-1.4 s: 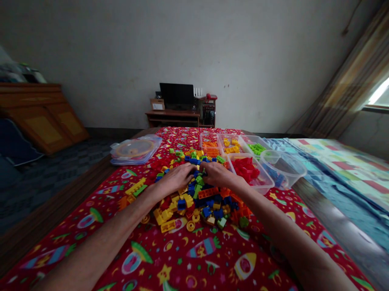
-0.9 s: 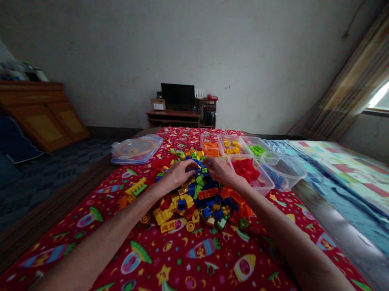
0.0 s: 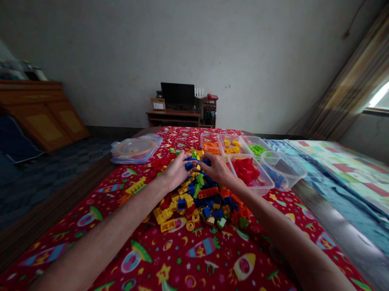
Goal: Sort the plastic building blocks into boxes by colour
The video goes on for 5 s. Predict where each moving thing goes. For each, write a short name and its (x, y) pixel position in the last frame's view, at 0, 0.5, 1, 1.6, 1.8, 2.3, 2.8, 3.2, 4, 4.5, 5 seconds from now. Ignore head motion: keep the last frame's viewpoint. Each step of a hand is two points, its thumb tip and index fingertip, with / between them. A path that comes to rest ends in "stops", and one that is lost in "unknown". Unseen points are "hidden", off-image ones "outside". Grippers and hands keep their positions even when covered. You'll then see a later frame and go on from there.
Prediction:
long blue block: (194, 162) (223, 150) (275, 164) hidden hidden hidden hidden hidden hidden hidden hidden
left hand: (188, 148)/(194, 156) (185, 150)/(190, 149) (176, 159)/(182, 160) (186, 169)/(187, 167) (186, 169)/(190, 167) (191, 171)/(197, 165) (200, 166)/(197, 155) (178, 155)/(180, 155) (179, 163)/(177, 156) (194, 166)/(199, 156) (159, 169)/(160, 163)
right hand: (198, 164)/(197, 163) (218, 151)/(217, 152) unknown

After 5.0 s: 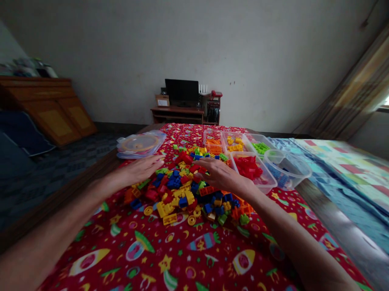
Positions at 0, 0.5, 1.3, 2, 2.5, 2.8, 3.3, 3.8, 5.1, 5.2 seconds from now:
pile of mixed-colour building blocks: (196, 188) (198, 188) (204, 193) stops
small yellow block: hidden hidden hidden hidden (193, 162) (205, 161) (239, 142) hidden hidden hidden
left hand: (162, 165)/(163, 159) (173, 212)/(165, 172) (211, 163)/(209, 154) (195, 178)/(198, 167) (193, 159)/(194, 158) (204, 161)/(204, 159) (203, 185)/(210, 179) (193, 163)/(192, 159) (199, 160)/(197, 153) (201, 158)/(197, 151)
right hand: (199, 177)/(192, 167) (205, 171)/(198, 166) (221, 165)/(210, 160) (213, 168)/(203, 165) (204, 165)/(205, 160) (205, 167)/(206, 164) (239, 141)/(242, 131) (217, 163)/(216, 168) (205, 159)/(199, 154) (201, 163)/(195, 157)

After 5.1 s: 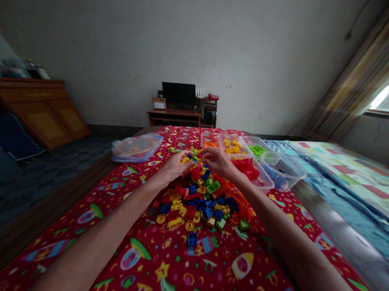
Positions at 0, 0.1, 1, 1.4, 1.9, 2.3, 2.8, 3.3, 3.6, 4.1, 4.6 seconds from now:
yellow studded block: (185, 159) (185, 159) (194, 159) (200, 160) (227, 149) hidden hidden hidden hidden hidden hidden
small yellow block: hidden hidden hidden hidden hidden hidden (190, 168) (191, 168) (194, 166) (199, 163) (204, 160)
left hand: (197, 162)/(194, 156) (199, 161)/(194, 154) (202, 166)/(201, 160) (201, 162)/(197, 169) (202, 180)/(205, 173) (193, 179)/(193, 176) (185, 170)/(187, 168) (186, 171)/(189, 168) (190, 173)/(191, 169) (185, 168)/(190, 167) (190, 170)/(189, 171)
right hand: (203, 161)/(197, 157) (199, 165)/(193, 160) (215, 153)/(211, 147) (203, 165)/(203, 168) (226, 146)/(227, 139) (204, 172)/(198, 173) (195, 182)/(193, 176) (195, 173)/(195, 167) (195, 176)/(195, 172) (193, 182)/(187, 178) (199, 161)/(204, 166)

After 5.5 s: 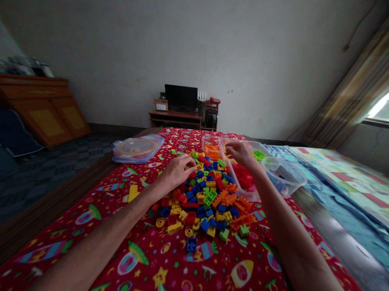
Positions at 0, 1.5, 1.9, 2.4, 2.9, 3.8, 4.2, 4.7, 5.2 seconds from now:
small yellow block: hidden hidden hidden hidden hidden hidden (210, 178) (220, 161) (240, 154)
left hand: (197, 166)/(194, 168) (187, 173)/(189, 171) (191, 173)/(195, 168) (180, 171)/(184, 169) (184, 180)/(186, 175) (208, 189)/(210, 182) (210, 180)/(207, 180) (204, 170)/(199, 175) (205, 188)/(202, 188)
right hand: (226, 148)/(222, 148) (206, 171)/(203, 175) (198, 178)/(195, 176) (209, 168)/(209, 170) (214, 169)/(207, 166) (216, 183)/(210, 181) (216, 178)/(206, 175) (220, 163)/(219, 165) (239, 153)/(238, 156)

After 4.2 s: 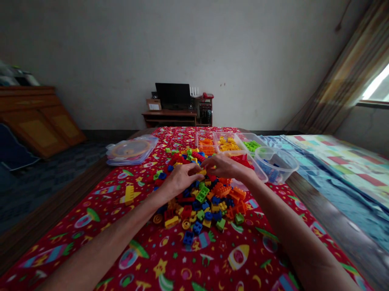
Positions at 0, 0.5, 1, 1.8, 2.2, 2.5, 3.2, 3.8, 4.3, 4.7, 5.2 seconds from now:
pile of mixed-colour building blocks: (196, 194) (196, 194) (196, 194) (196, 194) (196, 194) (196, 194) (196, 194) (196, 194) (196, 194) (193, 186) (194, 190)
small yellow block: (203, 172) (212, 155) (232, 146) hidden hidden hidden hidden hidden hidden hidden hidden
left hand: (203, 175)/(201, 175) (196, 165)/(193, 171) (199, 182)/(197, 183) (196, 181)/(195, 180) (189, 186)/(193, 179) (194, 178)/(193, 175) (181, 171)/(183, 167) (188, 170)/(184, 168) (197, 162)/(195, 161) (236, 242)/(243, 225) (215, 201)/(219, 196)
right hand: (210, 171)/(199, 170) (212, 157)/(212, 159) (231, 145)/(231, 149) (206, 179)/(205, 175) (216, 161)/(220, 161) (227, 151)/(228, 152) (230, 152)/(228, 151) (215, 161)/(213, 165) (202, 164)/(202, 162) (233, 154)/(233, 153) (218, 168)/(216, 170)

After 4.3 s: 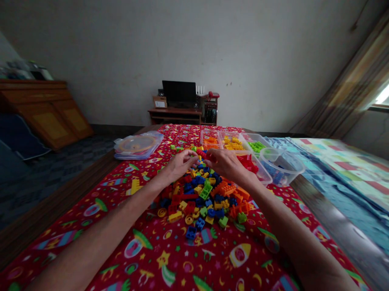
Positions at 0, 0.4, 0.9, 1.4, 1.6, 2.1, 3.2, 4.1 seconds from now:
pile of mixed-colour building blocks: (199, 192) (197, 184) (198, 187) stops
small blue block: hidden hidden hidden (238, 143) (269, 138) hidden hidden hidden
left hand: (202, 159)/(200, 158) (238, 240)/(245, 224) (218, 198)/(222, 194) (192, 170)/(193, 172) (190, 169)/(192, 171) (193, 176)/(196, 173) (194, 172)/(197, 169) (212, 190)/(218, 190)
right hand: (207, 161)/(207, 159) (238, 153)/(238, 152) (222, 167)/(220, 168) (239, 143)/(233, 143) (269, 140)/(265, 140) (226, 157)/(222, 161) (241, 146)/(237, 144) (219, 173)/(214, 170)

